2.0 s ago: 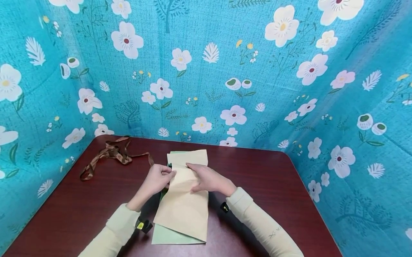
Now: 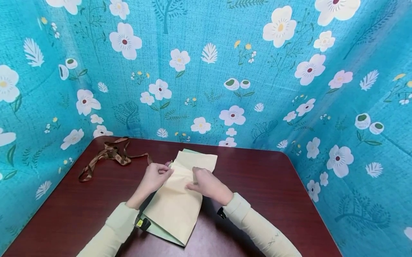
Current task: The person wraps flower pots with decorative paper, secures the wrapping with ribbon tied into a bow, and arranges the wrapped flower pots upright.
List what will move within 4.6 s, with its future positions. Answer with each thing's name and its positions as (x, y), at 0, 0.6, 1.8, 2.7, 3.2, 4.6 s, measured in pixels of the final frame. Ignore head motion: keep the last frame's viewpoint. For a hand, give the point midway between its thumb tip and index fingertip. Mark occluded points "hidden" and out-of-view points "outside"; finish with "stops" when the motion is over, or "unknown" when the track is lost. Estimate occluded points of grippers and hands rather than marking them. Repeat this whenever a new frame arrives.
cream and green wrapping paper around a flower pot: (180, 195) (180, 194) (181, 187) (189, 177) (189, 178) (200, 176)
left hand: (176, 171) (176, 169) (179, 176) (189, 181) (188, 182) (202, 185)
right hand: (192, 183) (193, 183) (192, 186) (196, 190) (202, 182) (210, 175)

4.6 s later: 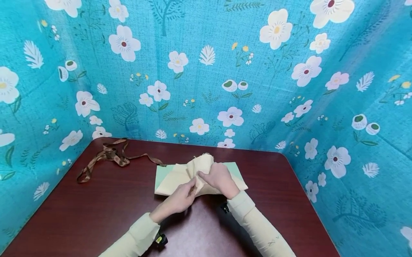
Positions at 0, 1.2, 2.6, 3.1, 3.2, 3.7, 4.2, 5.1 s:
left hand: (200, 186) (195, 183) (157, 182) (161, 175) (162, 174) (166, 182) (167, 179) (165, 178)
right hand: (208, 175) (207, 177) (201, 177) (203, 177) (204, 178) (204, 177) (204, 177) (201, 184)

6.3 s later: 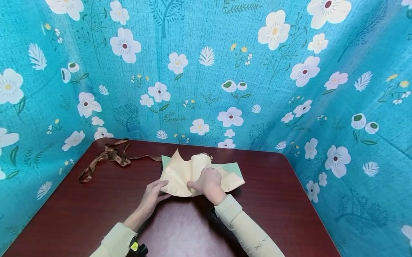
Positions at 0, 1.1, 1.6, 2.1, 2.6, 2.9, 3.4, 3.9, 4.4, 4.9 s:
left hand: (173, 181) (176, 186) (178, 182) (179, 181) (182, 178) (183, 177) (184, 176) (190, 177) (195, 174) (198, 176)

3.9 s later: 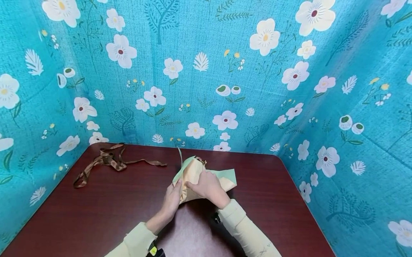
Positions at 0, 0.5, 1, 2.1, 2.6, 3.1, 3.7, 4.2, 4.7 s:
cream and green wrapping paper around a flower pot: (195, 178) (196, 178) (197, 178) (200, 177) (202, 178) (204, 178) stops
left hand: (186, 179) (191, 176) (194, 178) (203, 179) (205, 179) unknown
right hand: (196, 182) (198, 191) (199, 192) (205, 194) (209, 194) (222, 182) (221, 183) (219, 182) (227, 182)

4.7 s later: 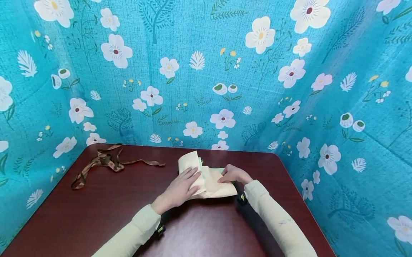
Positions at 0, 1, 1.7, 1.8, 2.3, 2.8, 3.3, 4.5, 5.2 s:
right hand: (225, 180) (233, 181) (231, 174) (233, 172) (231, 190) (230, 189) (228, 182) (225, 191) (216, 186)

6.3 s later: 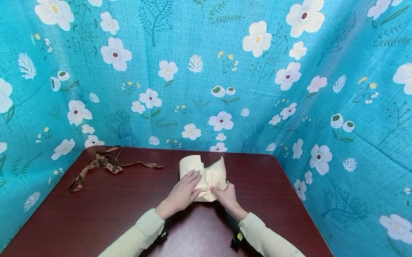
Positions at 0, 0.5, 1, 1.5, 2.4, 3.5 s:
cream and green wrapping paper around a flower pot: (204, 178) (203, 179) (202, 178) (201, 179) (199, 179) (195, 178)
right hand: (215, 187) (217, 189) (218, 186) (215, 182) (215, 173) (206, 175)

